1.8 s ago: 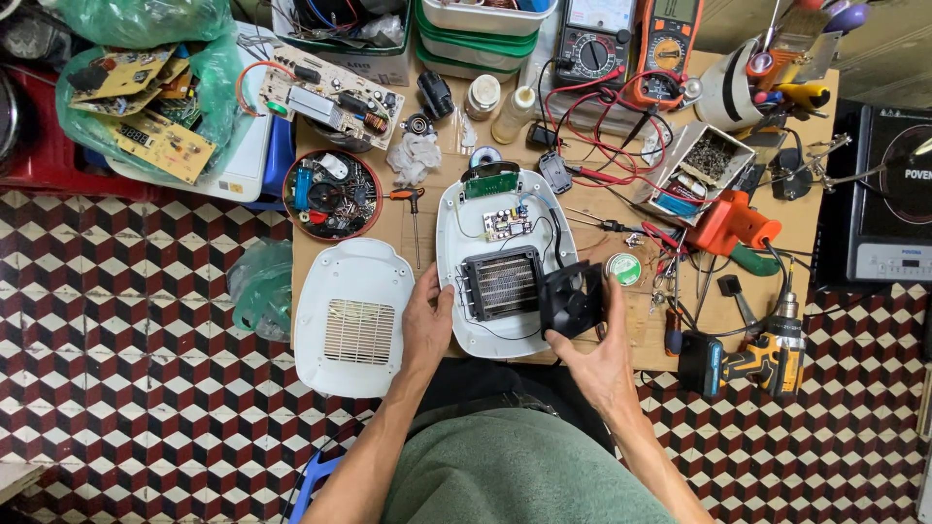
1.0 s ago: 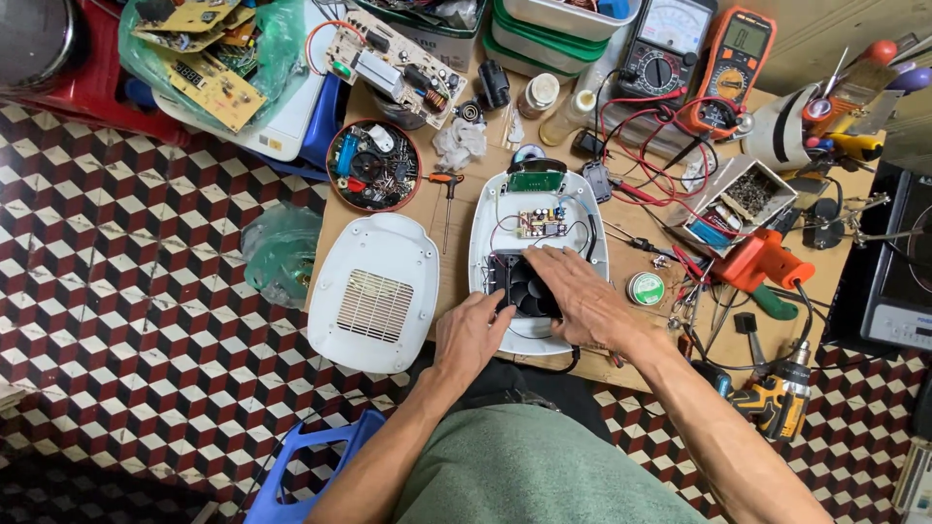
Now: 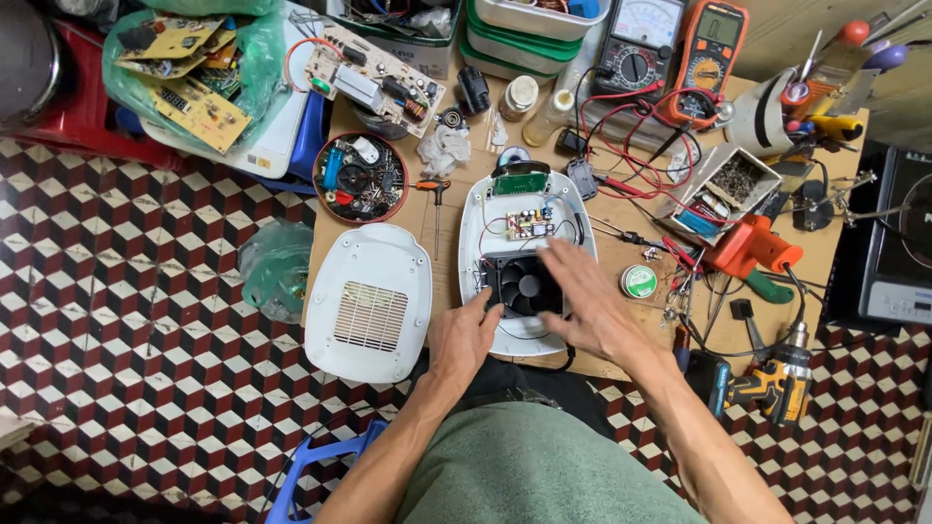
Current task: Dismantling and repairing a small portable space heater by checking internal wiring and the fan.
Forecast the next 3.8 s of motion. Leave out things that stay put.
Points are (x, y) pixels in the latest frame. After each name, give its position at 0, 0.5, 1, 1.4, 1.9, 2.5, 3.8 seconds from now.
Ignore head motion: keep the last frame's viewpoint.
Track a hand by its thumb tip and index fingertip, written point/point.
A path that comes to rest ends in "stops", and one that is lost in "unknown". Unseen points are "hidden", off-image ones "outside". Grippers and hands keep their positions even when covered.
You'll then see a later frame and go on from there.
black square cooling fan: (529, 285) (563, 285) (561, 289) (545, 287) (543, 283) stops
left hand: (502, 309)/(492, 292) (557, 327)/(562, 248) (553, 326)/(561, 250) (518, 230)/(524, 211) (529, 237)/(526, 228) (532, 243)/(529, 235) (530, 235)/(526, 231)
right hand: (549, 318)/(544, 249) (611, 322)/(615, 302) (604, 325)/(617, 300) (563, 317)/(576, 287) (560, 314)/(574, 283) (558, 256)/(549, 249) (615, 275)/(626, 262)

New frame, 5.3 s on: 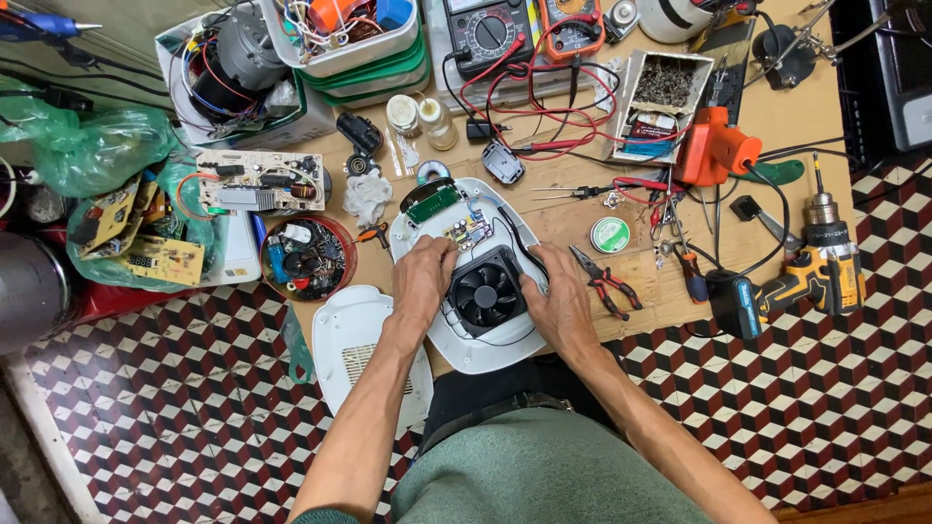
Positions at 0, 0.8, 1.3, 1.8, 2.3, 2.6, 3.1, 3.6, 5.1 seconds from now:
white heater cover with grille: (366, 358) (366, 358) (366, 358) (366, 358) (366, 358) (366, 358) (366, 358) (363, 365) (332, 401)
left hand: (457, 252)/(453, 248) (450, 248)/(452, 247) (456, 249)/(453, 249) (445, 284)/(444, 257) (439, 334)/(437, 310) (442, 364)/(432, 341) (447, 386)/(459, 378) (413, 402)/(424, 391) (289, 468)/(293, 459)
right hand: (525, 278)/(536, 247) (527, 282)/(536, 245) (549, 306)/(559, 269) (584, 335)/(591, 305) (663, 312)/(662, 340) (624, 313)/(620, 323) (597, 317)/(603, 329) (567, 348)/(567, 354) (377, 336)/(380, 327)

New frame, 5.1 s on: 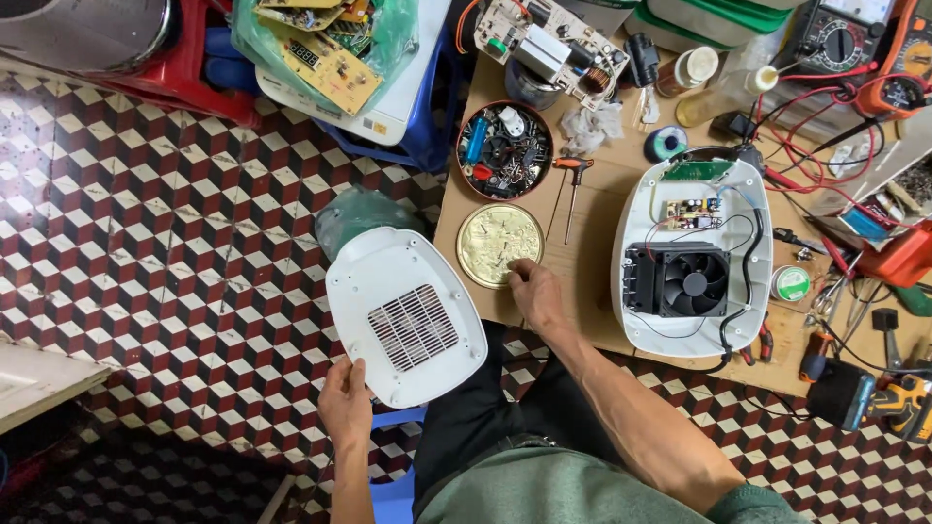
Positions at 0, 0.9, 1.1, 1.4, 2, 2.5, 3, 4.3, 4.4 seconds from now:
white heater cover with grille: (406, 316) (416, 308) (415, 309) (415, 312) (417, 310) (419, 310) (440, 298) (497, 281) (500, 281)
left hand: (358, 363)/(355, 356) (367, 352)/(365, 344) (366, 352)/(364, 345) (366, 354)/(365, 348) (369, 351)/(368, 345) (370, 350)/(371, 345) (392, 333)/(390, 328) (446, 284)/(443, 278) (449, 278)/(444, 274)
right hand: (511, 274)/(511, 267) (510, 231)/(513, 221) (507, 223)/(516, 217) (523, 226)/(525, 225) (526, 277)/(526, 282) (525, 275)/(526, 275) (544, 282)/(541, 278) (607, 348)/(600, 345) (616, 360)/(609, 354)

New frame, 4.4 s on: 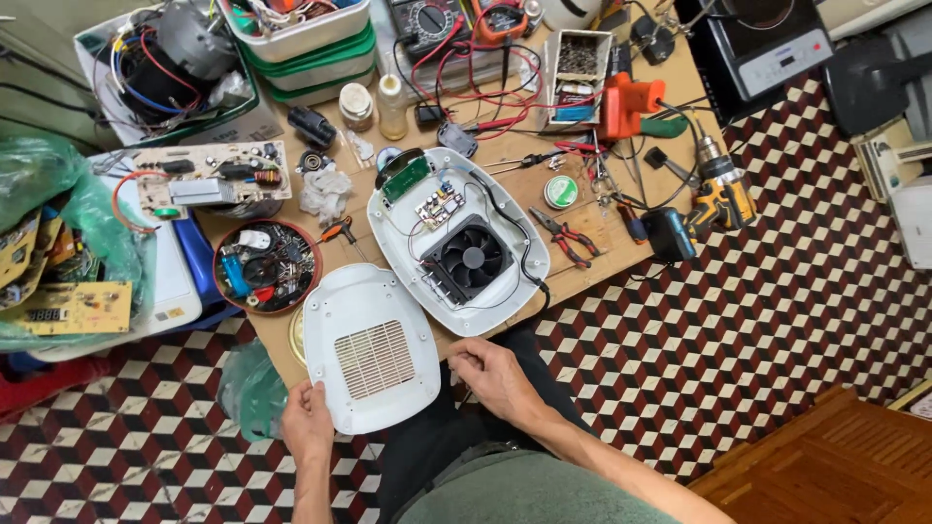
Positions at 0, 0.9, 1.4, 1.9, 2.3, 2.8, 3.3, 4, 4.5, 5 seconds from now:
black square cooling fan: (472, 258) (472, 258) (473, 248) (479, 243) (439, 269) (423, 275) (429, 266) (429, 273) (407, 285) (403, 284)
white heater cover with grille: (370, 348) (350, 358) stops
left hand: (318, 385)/(315, 382) (424, 336)/(394, 323) (501, 288)/(455, 218) (500, 275)/(457, 217) (481, 290)/(402, 248) (471, 291)/(389, 267) (478, 282)/(390, 256) (479, 286)/(386, 270) (458, 291)/(371, 285) (450, 290)/(368, 286)
right hand: (454, 360)/(451, 357) (597, 238)/(573, 234) (562, 224)/(553, 225) (542, 260)/(537, 258) (537, 237)/(530, 240) (540, 230)/(531, 237) (544, 228)/(530, 234) (531, 234)/(521, 239) (476, 228)/(468, 223) (478, 229)/(468, 225)

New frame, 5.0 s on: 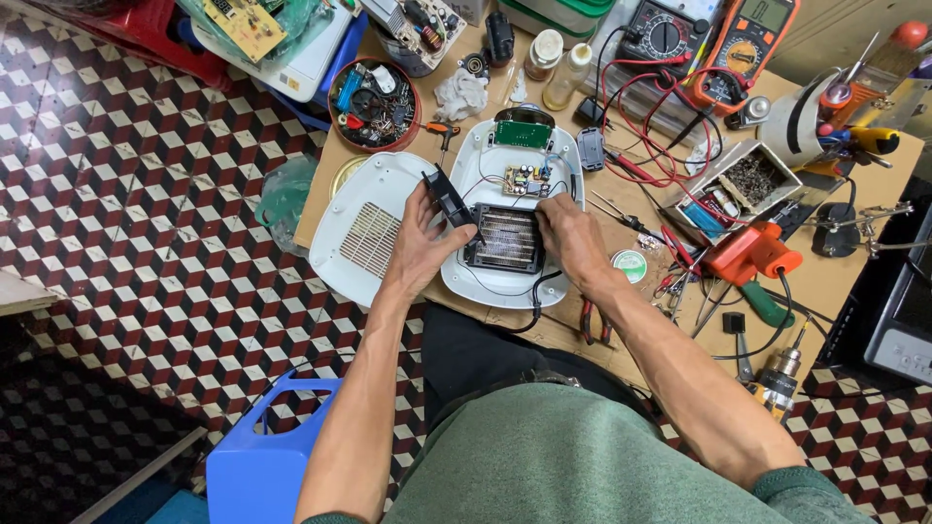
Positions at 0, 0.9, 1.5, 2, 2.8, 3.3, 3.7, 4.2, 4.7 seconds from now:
black square cooling fan: (450, 201) (467, 212) (475, 224) (475, 225) (491, 228) (533, 236) (540, 248) (531, 263) (530, 264)
left hand: (474, 233)/(428, 180) (490, 247)/(438, 183) (495, 260)/(446, 191) (495, 262)/(448, 191) (507, 267)/(466, 193) (538, 273)/(520, 193) (540, 286)/(538, 205) (526, 300)/(535, 224) (523, 302)/(542, 225)
right hand: (542, 219)/(538, 210) (537, 216)/(542, 210) (533, 220)/(542, 217) (536, 227)/(544, 208) (545, 213)/(547, 207) (575, 216)/(572, 216) (562, 214)/(561, 216) (552, 230)/(558, 233) (549, 237)/(546, 236)

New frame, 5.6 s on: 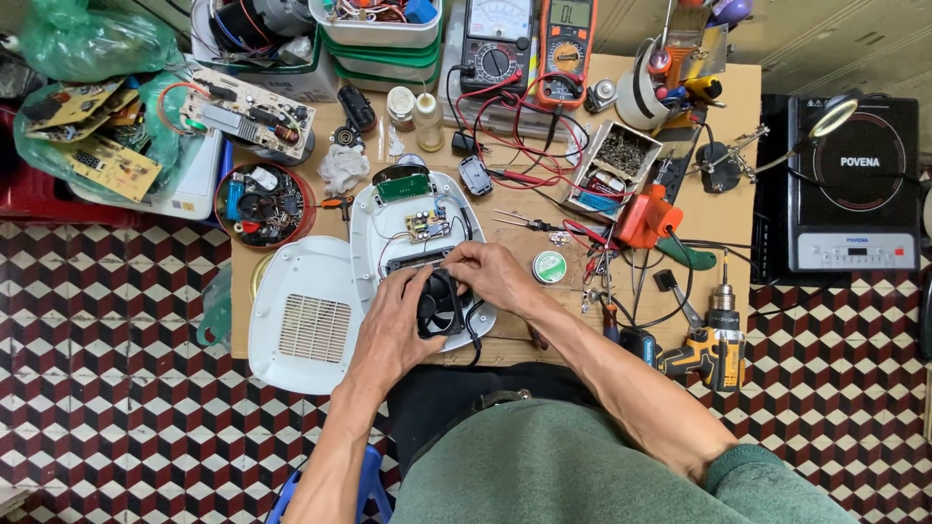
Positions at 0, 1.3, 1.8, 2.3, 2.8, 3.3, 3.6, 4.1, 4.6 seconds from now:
black square cooling fan: (437, 303) (425, 292) (411, 284) (436, 291) (440, 276) (440, 275) (435, 277) (427, 288) (429, 288)
left hand: (443, 343)/(427, 268) (438, 314)/(411, 281) (439, 312)/(404, 280) (440, 326)/(420, 264) (442, 320)/(430, 248) (441, 314)/(430, 244) (448, 318)/(425, 243) (389, 326)/(382, 301) (412, 337)/(394, 306)
right hand: (448, 268)/(445, 270) (444, 283)/(453, 277) (429, 288)/(440, 286) (447, 266)/(451, 276) (454, 252)/(458, 272) (454, 248)/(460, 270) (453, 251)/(461, 275) stops

